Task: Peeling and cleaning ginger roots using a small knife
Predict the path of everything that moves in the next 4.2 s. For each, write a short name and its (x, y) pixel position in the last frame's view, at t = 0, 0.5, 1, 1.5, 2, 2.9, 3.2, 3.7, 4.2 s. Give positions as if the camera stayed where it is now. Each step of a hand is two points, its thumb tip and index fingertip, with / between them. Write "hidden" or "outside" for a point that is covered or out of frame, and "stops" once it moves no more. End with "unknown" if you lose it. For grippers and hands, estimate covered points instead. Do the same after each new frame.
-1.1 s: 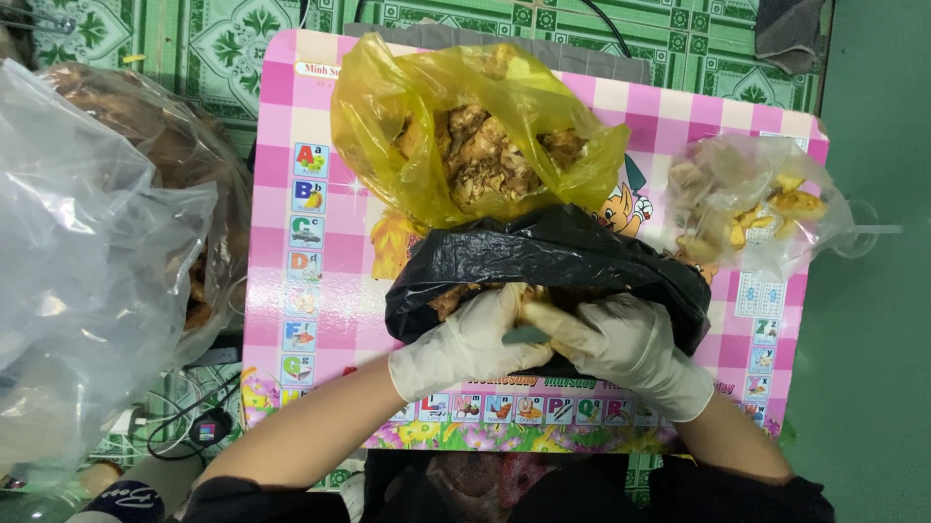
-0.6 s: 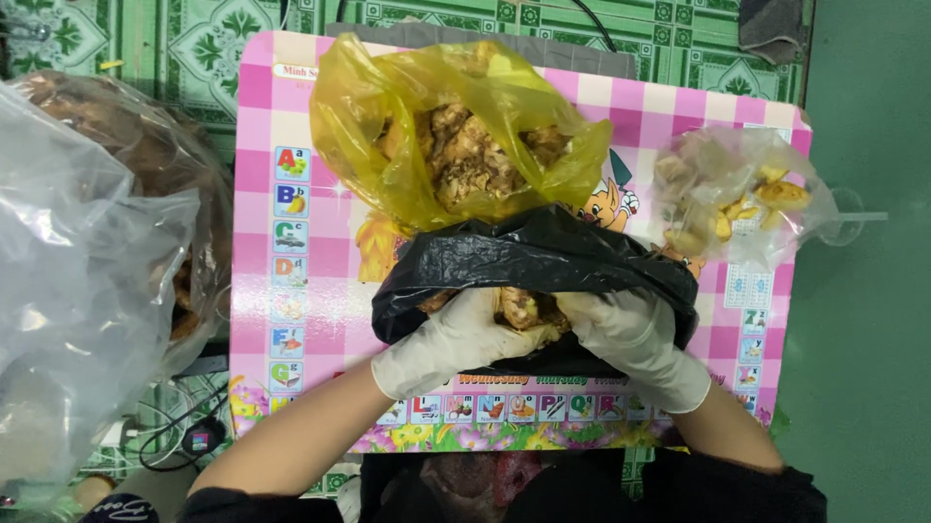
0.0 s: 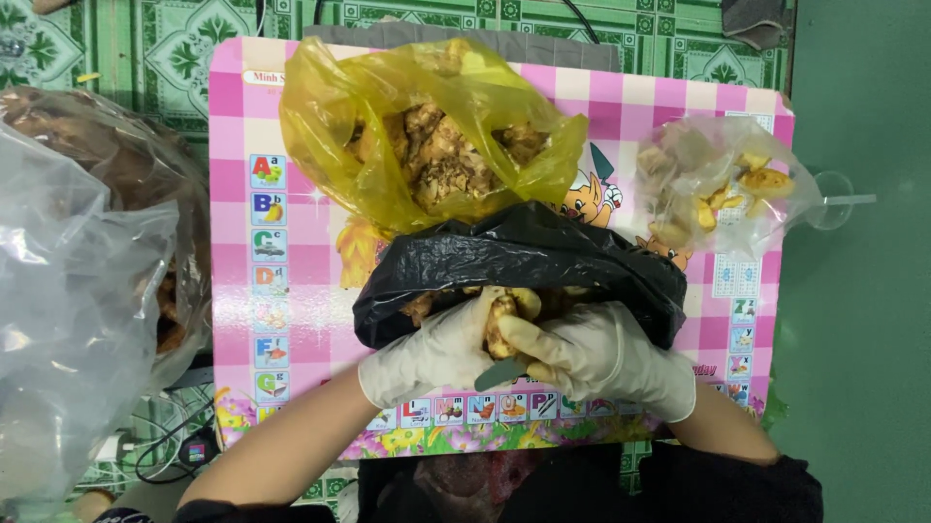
partly peeled ginger root: (508, 320) (508, 317) (507, 315) (499, 316) (501, 339) (505, 328) (506, 338) (507, 320) (505, 324)
small knife with gray-green blade: (509, 369) (506, 363) (503, 360) (521, 337) (503, 374) (500, 359) (496, 325) (519, 336) (503, 356)
left hand: (525, 353)/(531, 296) (526, 341)/(537, 317) (520, 286)/(538, 323) (511, 370)/(537, 328) (510, 344)/(537, 352) (505, 375)/(524, 350) (529, 381)/(537, 338) (494, 348)/(536, 302) (500, 303)/(522, 319)
right hand: (505, 325)/(510, 330) (523, 363)/(503, 320) (528, 383)/(517, 314) (545, 346)/(524, 289) (528, 364)/(500, 322) (523, 359)/(499, 321) (529, 339)/(504, 303) (548, 351)/(535, 296) (530, 355)/(503, 311)

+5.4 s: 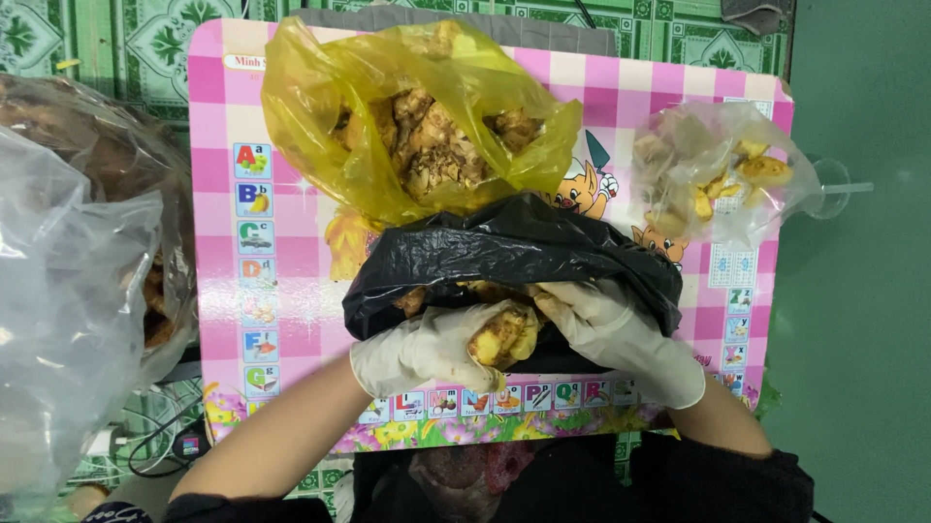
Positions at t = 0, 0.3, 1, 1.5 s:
partly peeled ginger root: (503, 334) (502, 327) (501, 313) (501, 316)
small knife with gray-green blade: (509, 350) (512, 350) (496, 350) (494, 333)
left hand: (505, 384)/(536, 335) (511, 340)/(544, 331) (500, 285)/(550, 316) (520, 306)/(499, 317)
right hand: (542, 298)/(524, 278) (545, 358)/(519, 296) (534, 357)/(504, 305) (529, 353)/(508, 309)

